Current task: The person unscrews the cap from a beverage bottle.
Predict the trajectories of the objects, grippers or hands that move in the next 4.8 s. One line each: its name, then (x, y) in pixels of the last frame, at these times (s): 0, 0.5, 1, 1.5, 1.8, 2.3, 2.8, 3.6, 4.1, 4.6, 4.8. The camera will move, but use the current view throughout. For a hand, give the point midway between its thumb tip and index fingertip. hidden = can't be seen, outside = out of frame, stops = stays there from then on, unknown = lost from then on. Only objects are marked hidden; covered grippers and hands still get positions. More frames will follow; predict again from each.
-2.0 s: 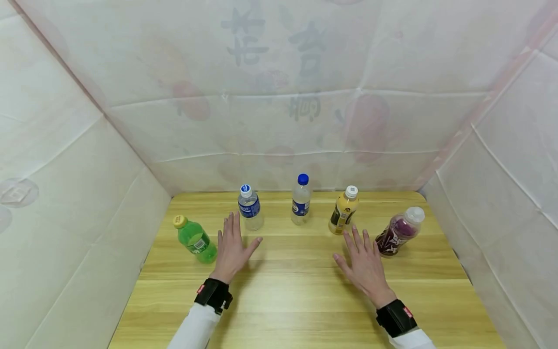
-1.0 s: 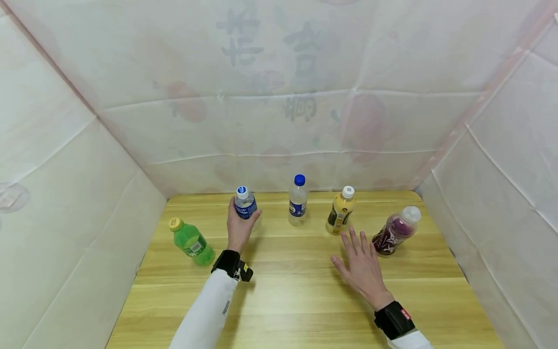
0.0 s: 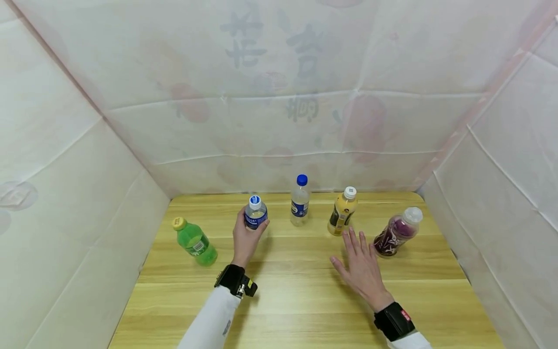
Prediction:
clear Pocari Sweat bottle with blue label: (255, 218) (269, 230) (278, 241) (283, 247) (285, 248) (286, 251) (287, 253) (289, 253) stops
white bottle cap with blue top: (255, 201) (278, 213) (298, 228) (303, 234) (306, 235) (308, 236) (308, 238) (310, 241) (312, 238) stops
left hand: (254, 215) (269, 227) (280, 240) (284, 247) (286, 248) (287, 252) (289, 255) (290, 254) stops
right hand: (337, 248) (332, 246) (320, 237) (308, 233) (301, 236) (300, 238) (300, 242) (301, 243) (306, 238) stops

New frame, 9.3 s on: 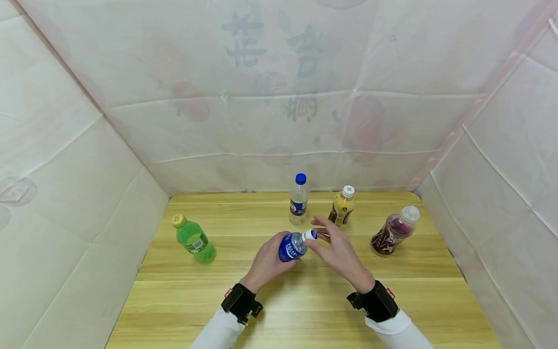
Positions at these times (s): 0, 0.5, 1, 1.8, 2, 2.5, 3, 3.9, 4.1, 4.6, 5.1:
clear Pocari Sweat bottle with blue label: (289, 248) (290, 248) (290, 250) (289, 250) (286, 250) (272, 244) (266, 245) (265, 244) (263, 243) (253, 230) (242, 213)
white bottle cap with blue top: (311, 235) (313, 234) (312, 236) (311, 238) (313, 238) (320, 242) (318, 256) (319, 269) stops
left hand: (291, 249) (292, 250) (292, 251) (291, 253) (289, 253) (275, 245) (268, 245) (266, 243) (265, 242) (253, 226) (240, 209)
right hand: (307, 230) (306, 233) (304, 237) (304, 240) (306, 240) (313, 247) (311, 259) (310, 275) (310, 274) (319, 262) (329, 257)

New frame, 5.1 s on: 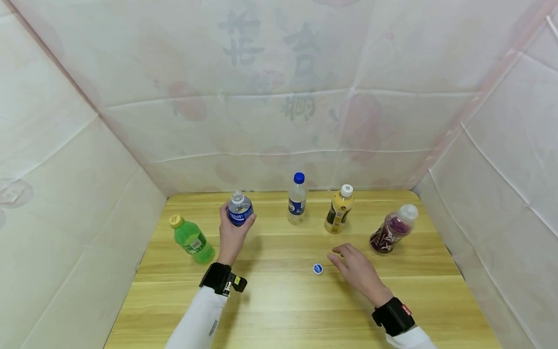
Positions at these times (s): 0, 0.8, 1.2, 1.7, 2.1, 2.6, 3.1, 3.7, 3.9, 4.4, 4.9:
left hand: (238, 209) (239, 205) (239, 206) (236, 206) (234, 211) (228, 219) (205, 216) (168, 229) (169, 230) (180, 234) (183, 235)
right hand: (328, 256) (323, 256) (321, 256) (322, 254) (321, 249) (314, 246) stops

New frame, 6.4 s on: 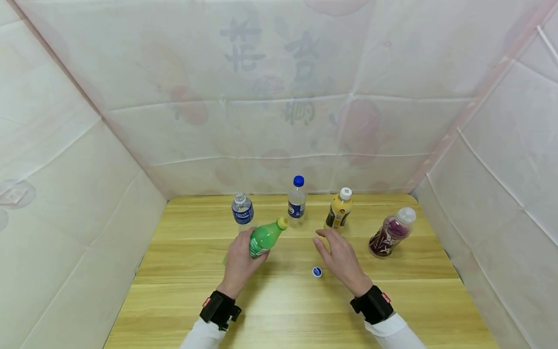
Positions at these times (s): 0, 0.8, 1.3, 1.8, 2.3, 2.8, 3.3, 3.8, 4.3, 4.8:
green soda bottle: (260, 242) (277, 250) (279, 251) (280, 251) (281, 252) stops
yellow bottle cap: (282, 223) (304, 234) (306, 235) (307, 234) (308, 233) (309, 235) (309, 235) stops
left hand: (257, 243) (274, 254) (276, 254) (278, 254) (280, 254) stops
right hand: (312, 238) (306, 226) (302, 233) (302, 235) (303, 237) (304, 238) (304, 239) (305, 232) (306, 235) (305, 237)

